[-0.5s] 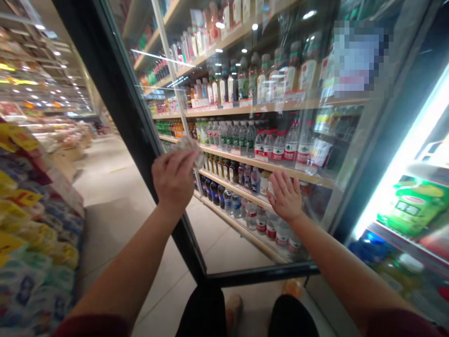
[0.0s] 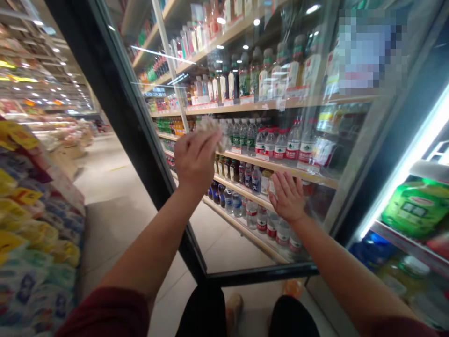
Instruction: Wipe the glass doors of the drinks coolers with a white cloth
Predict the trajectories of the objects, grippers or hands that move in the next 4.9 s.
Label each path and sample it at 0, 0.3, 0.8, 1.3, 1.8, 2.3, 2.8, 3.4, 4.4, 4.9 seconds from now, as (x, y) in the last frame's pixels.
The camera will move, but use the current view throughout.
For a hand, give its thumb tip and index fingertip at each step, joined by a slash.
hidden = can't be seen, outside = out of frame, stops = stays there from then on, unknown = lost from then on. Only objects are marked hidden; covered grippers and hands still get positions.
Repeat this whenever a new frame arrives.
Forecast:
white cloth: (212, 134) (257, 169) (276, 146) (304, 137) (277, 104) (213, 131) (193, 153) (188, 166) (186, 179) (200, 172)
left hand: (214, 152)/(222, 135) (252, 178)/(270, 169) (274, 156)/(290, 147) (301, 147)/(315, 145) (273, 120)/(286, 111) (218, 153)/(229, 142) (203, 172)/(212, 159) (202, 186)/(206, 171) (199, 195)/(202, 179) (215, 191)/(216, 175)

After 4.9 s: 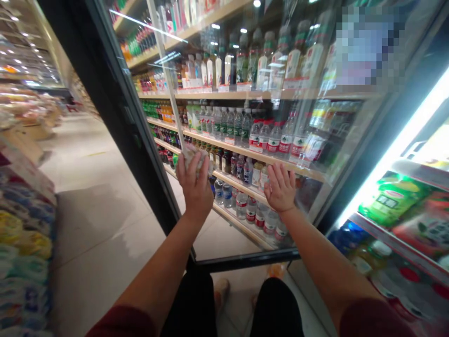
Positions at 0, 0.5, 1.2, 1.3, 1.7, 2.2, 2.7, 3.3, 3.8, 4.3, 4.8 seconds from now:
white cloth: (194, 158) (218, 169) (256, 174) (262, 181) (259, 195) (257, 172) (287, 168) (308, 197) (294, 188) (275, 183) (259, 186)
left hand: (209, 178)/(211, 162) (225, 184)/(234, 168) (259, 188)/(267, 173) (260, 182)/(264, 164) (259, 196)/(258, 168) (227, 189)/(224, 174) stops
right hand: (267, 183)/(266, 167) (265, 184)/(265, 168) (267, 184)/(266, 168) (268, 183)/(267, 167) (256, 200)/(263, 183) (263, 185)/(259, 167) (281, 183)/(286, 166) (305, 201)/(314, 188) (294, 194)/(299, 179) (276, 192)/(270, 178) (258, 195)/(250, 184)

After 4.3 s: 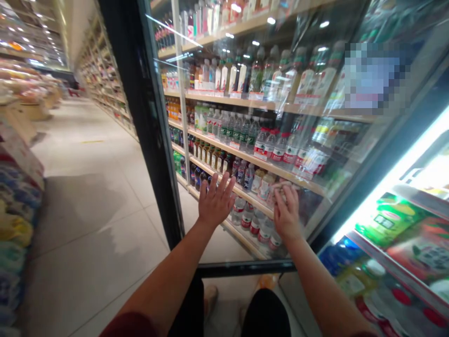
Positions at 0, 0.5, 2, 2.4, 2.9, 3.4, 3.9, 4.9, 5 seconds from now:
white cloth: (281, 192) (266, 193) (285, 195) (300, 198) (332, 201) (305, 179) (276, 167) (277, 144) (294, 140)
right hand: (281, 201)/(278, 187) (264, 203)/(257, 190) (281, 203)/(278, 191) (297, 204)/(301, 190) (328, 204)/(342, 194) (297, 187)/(302, 170) (270, 175)/(265, 157) (272, 160)/(267, 142) (285, 156)/(284, 137)

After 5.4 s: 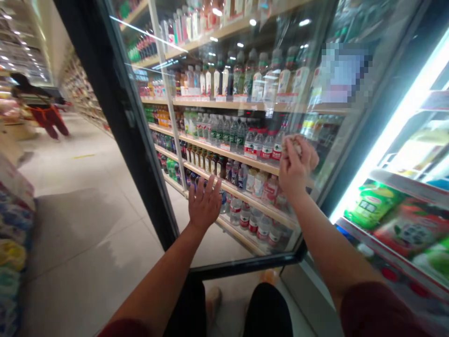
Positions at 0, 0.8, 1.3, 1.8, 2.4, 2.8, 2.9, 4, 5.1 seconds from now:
white cloth: (295, 147) (330, 144) (272, 119) (263, 120) (234, 152) (269, 147) (253, 172) (310, 204) (295, 186)
black-framed glass cooler door: (242, 129) (238, 129) (231, 129) (231, 134) (232, 132) (230, 132) (230, 131) (232, 134) (231, 137)
left hand: (220, 195)/(221, 182) (209, 161)/(205, 137) (211, 161)/(207, 137) (213, 160)/(206, 138) stops
right hand: (286, 159)/(286, 142) (327, 155)/(340, 135) (269, 141)/(262, 122) (254, 140)/(253, 116) (235, 168)/(223, 154) (262, 164)/(259, 146) (254, 181)/(244, 169) (304, 208)/(313, 195) (290, 193)/(297, 177)

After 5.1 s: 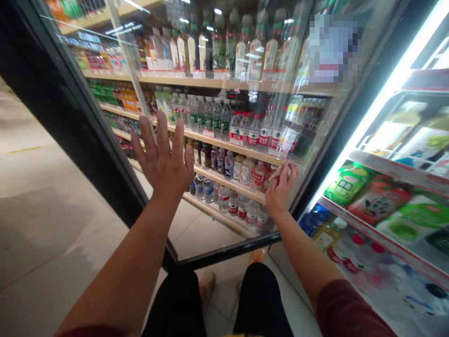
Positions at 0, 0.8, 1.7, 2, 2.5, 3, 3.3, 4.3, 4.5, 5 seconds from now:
white cloth: (283, 172) (231, 147) (212, 109) (262, 111) (296, 130) (307, 164) (303, 144) (227, 137) (206, 155) (191, 152)
left hand: (192, 151)/(182, 123) (193, 154)/(184, 127) (192, 156)/(183, 129) (192, 155)/(182, 128) (194, 154)/(180, 128) (191, 155)/(180, 130) (190, 156)/(181, 130) (191, 160)/(184, 134) (189, 160)/(185, 137) (202, 186)/(213, 179)
right hand: (278, 180)/(286, 163) (229, 160)/(219, 137) (219, 122)/(200, 99) (258, 125)/(251, 99) (288, 140)/(291, 117) (300, 167)/(309, 151) (296, 157)/(303, 137) (224, 159)/(213, 138) (208, 169)/(192, 154) (202, 169)/(207, 139)

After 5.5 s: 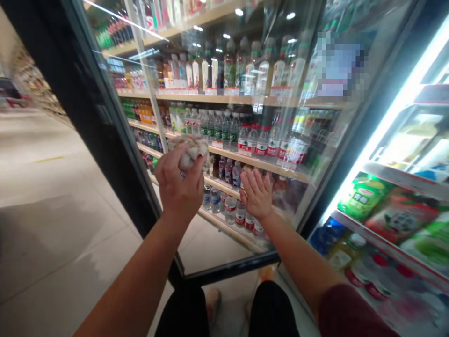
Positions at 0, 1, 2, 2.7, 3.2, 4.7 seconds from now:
white cloth: (189, 153) (190, 170) (192, 169) (215, 187) (219, 153) (189, 155)
left hand: (201, 173)/(206, 155) (199, 188)/(207, 175) (201, 188)/(209, 175) (217, 200)/(230, 191) (223, 171)/(231, 161) (194, 174)/(205, 162)

